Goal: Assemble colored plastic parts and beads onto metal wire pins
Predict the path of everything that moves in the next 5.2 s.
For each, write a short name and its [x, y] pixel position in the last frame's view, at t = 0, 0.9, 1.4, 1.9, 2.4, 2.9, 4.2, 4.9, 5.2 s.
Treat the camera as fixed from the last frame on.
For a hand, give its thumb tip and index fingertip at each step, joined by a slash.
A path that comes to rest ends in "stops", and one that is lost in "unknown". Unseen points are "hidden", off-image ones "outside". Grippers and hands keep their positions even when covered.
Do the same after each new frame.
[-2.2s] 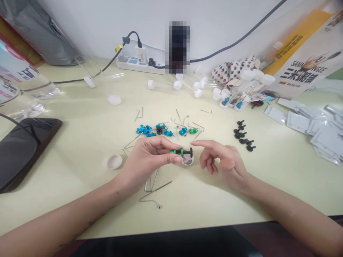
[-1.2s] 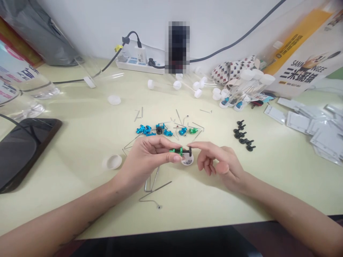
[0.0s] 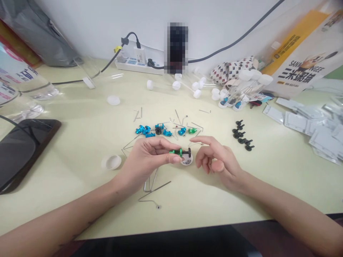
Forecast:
right hand: [221, 167]/[192, 144] [218, 168]/[190, 144] [220, 171]/[189, 150] [218, 170]/[189, 147] [221, 169]/[190, 144] [220, 169]/[190, 146] [221, 169]/[191, 144] [218, 172]/[189, 153] [217, 171]/[188, 148]

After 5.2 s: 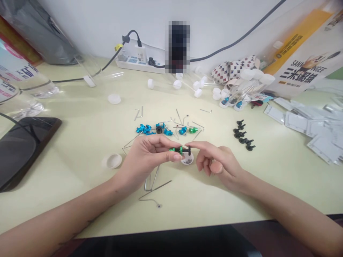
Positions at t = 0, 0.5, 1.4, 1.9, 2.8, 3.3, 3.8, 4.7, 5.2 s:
green and black plastic part assembly: [181, 150] [181, 150] [186, 158] [186, 159] [185, 159] [186, 158] [185, 158] [184, 159] [181, 154]
left hand: [181, 156]/[180, 148] [181, 156]/[180, 148] [188, 165]/[186, 158] [187, 165]/[186, 158] [187, 165]/[187, 159] [187, 163]/[186, 157] [187, 164]/[186, 158] [186, 166]/[183, 160] [185, 160]/[182, 155]
right hand: [218, 170]/[189, 147] [213, 168]/[190, 161] [193, 167]/[190, 159] [192, 168]/[190, 160] [192, 169]/[191, 162] [193, 167]/[188, 157] [192, 167]/[189, 159] [191, 169]/[186, 162] [190, 163]/[186, 152]

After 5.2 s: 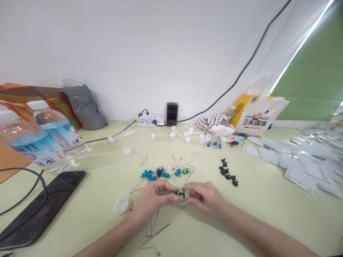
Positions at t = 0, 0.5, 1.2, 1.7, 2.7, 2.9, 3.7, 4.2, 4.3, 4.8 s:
right hand: [186, 202]/[183, 191] [188, 202]/[183, 196] [187, 204]/[183, 199] [190, 202]/[185, 197] stops

